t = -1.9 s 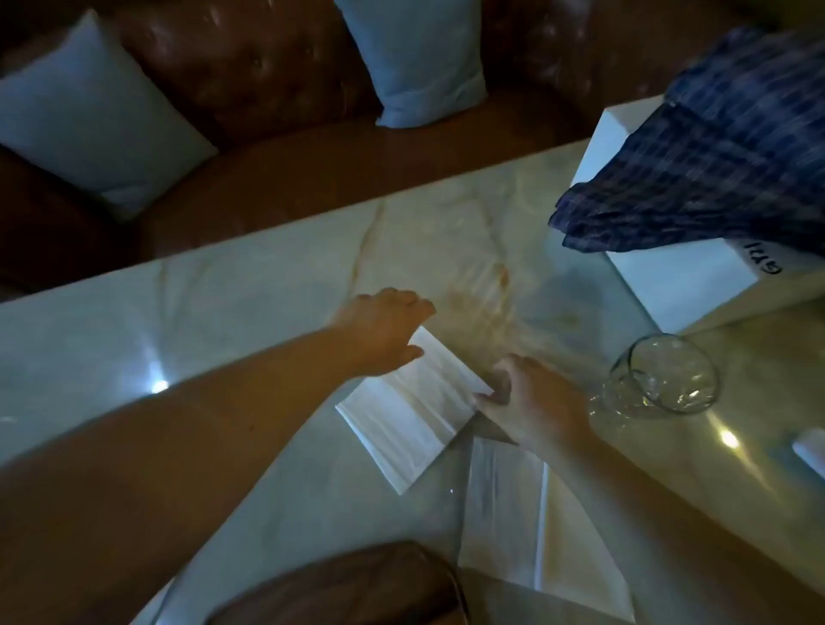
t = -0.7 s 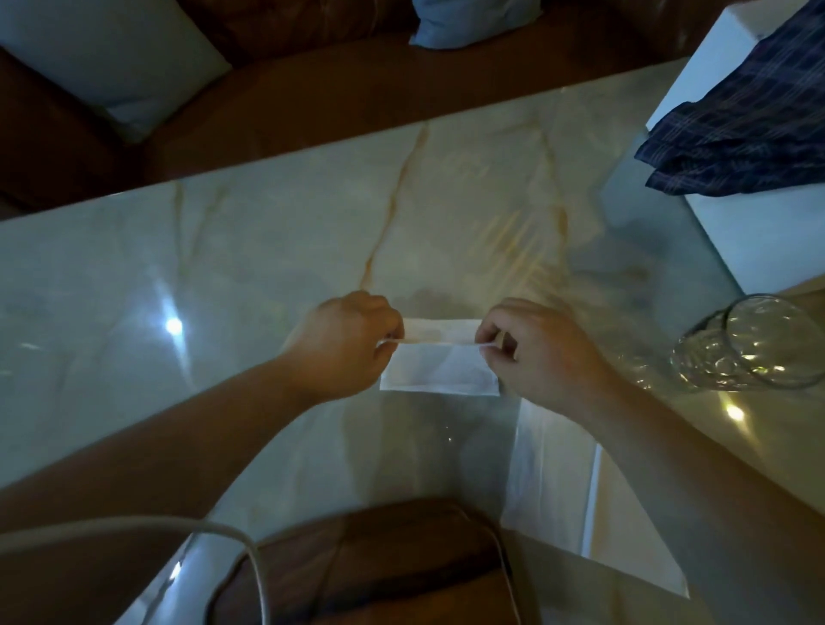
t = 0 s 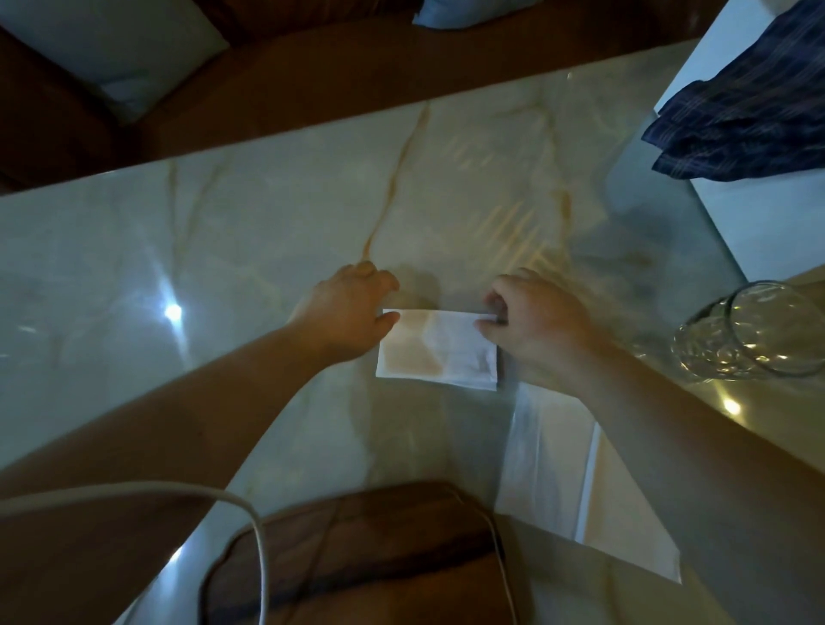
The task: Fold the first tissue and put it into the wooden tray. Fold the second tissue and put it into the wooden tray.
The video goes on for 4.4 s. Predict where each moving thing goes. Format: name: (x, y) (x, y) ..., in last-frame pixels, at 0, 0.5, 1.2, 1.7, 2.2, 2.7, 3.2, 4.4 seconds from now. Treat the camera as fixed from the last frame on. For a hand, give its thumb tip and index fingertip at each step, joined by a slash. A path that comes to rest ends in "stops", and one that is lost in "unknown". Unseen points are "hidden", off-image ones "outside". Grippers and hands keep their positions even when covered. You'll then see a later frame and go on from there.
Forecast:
white paper tissue: (438, 348) (429, 352) (360, 602) (372, 613) stops
white paper tissue: (586, 481) (586, 481) (586, 481) (586, 481) (586, 481) (594, 478) (597, 474) (567, 508)
left hand: (396, 312)/(395, 284) (376, 323)/(378, 325) (290, 569)/(286, 575) (302, 582)/(303, 587) (408, 481)/(401, 456) (536, 396)/(531, 362) (523, 413)/(503, 402) (497, 475)/(501, 461)
right hand: (478, 324)/(486, 311) (468, 335)/(475, 333) (403, 566)/(407, 567) (409, 575)/(409, 571) (579, 523)/(597, 516) (659, 545)/(684, 565) (688, 520)/(695, 523) (635, 522)/(634, 522)

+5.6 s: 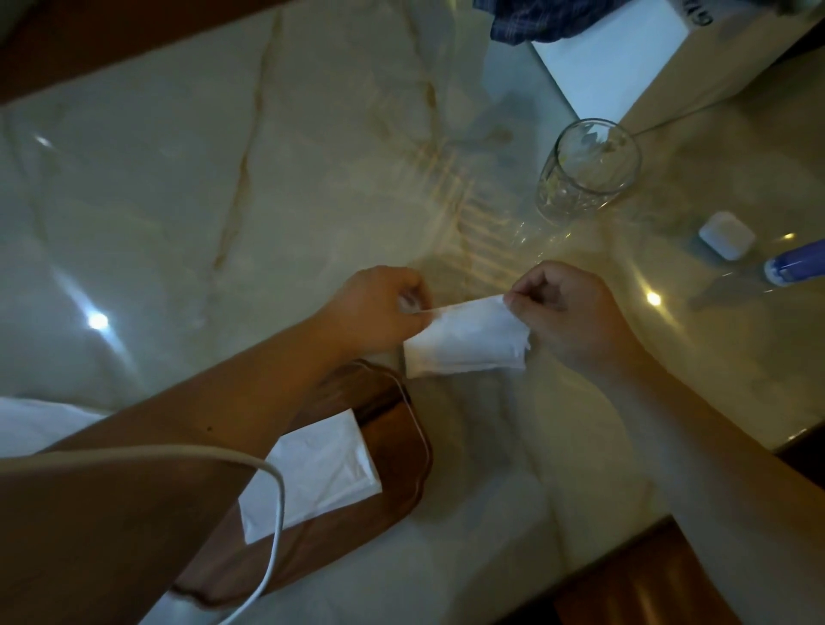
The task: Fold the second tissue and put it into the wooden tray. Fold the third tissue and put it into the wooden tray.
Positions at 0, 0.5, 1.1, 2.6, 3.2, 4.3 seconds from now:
white paper tissue: (467, 338) (386, 377) (283, 494) (295, 492) stops
white paper tissue: (41, 427) (41, 427) (41, 427) (41, 427) (40, 491) (4, 545)
left hand: (432, 312)/(431, 307) (337, 349)/(334, 345) (222, 454)/(225, 462) (16, 506)/outside outside outside
right hand: (506, 300)/(512, 301) (425, 311)/(426, 304) (323, 426)/(315, 422) (126, 462)/(134, 435) (75, 426)/(89, 410) (18, 499)/(28, 487)

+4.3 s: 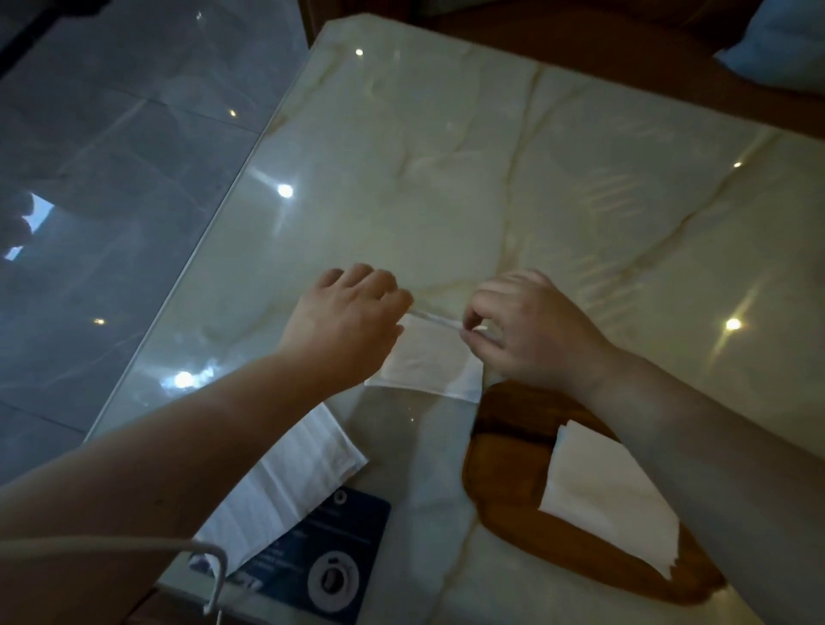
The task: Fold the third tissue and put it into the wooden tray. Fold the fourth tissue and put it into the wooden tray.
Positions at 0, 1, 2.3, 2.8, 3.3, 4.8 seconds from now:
white paper tissue: (428, 354) (430, 359) (697, 536) (665, 548) (536, 557) (536, 557)
white paper tissue: (281, 490) (281, 490) (281, 490) (281, 490) (281, 490) (376, 386)
left hand: (394, 328)/(398, 298) (404, 338)/(401, 311) (597, 435)/(595, 442) (531, 422)/(519, 398) (288, 431)/(277, 409) (306, 392)/(307, 387)
right hand: (467, 335)/(477, 333) (466, 332)/(474, 329) (680, 478)/(691, 477) (604, 466)/(611, 447) (357, 440)/(364, 417) (441, 341)/(442, 324)

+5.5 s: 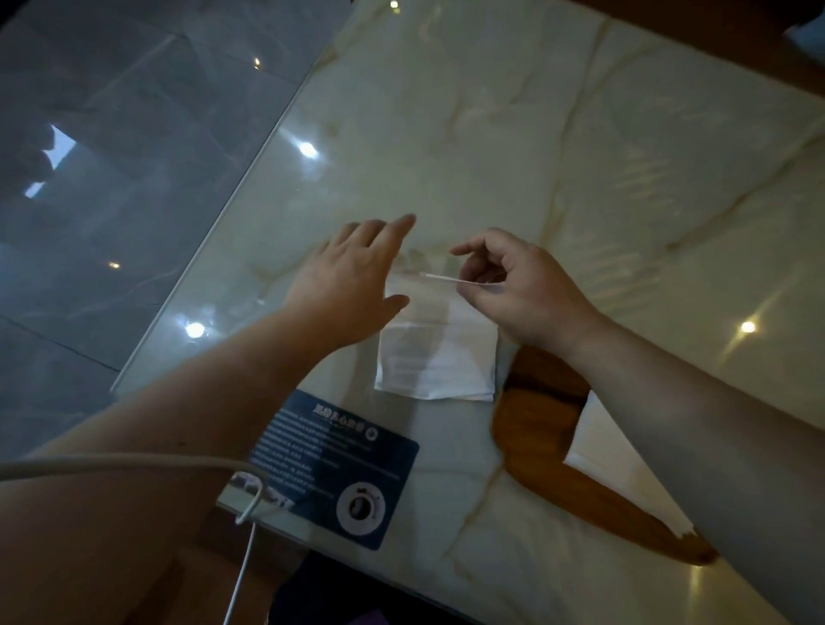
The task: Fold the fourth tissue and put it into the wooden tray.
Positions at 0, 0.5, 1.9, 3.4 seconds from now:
white paper tissue: (437, 338) (440, 359) (532, 374) (643, 456)
left hand: (406, 294)/(406, 220) (404, 356)/(397, 358) (506, 312)/(501, 304) (617, 391)/(618, 381)
right hand: (461, 285)/(454, 258) (471, 372)/(477, 373) (588, 349)/(600, 341) (691, 457)/(699, 435)

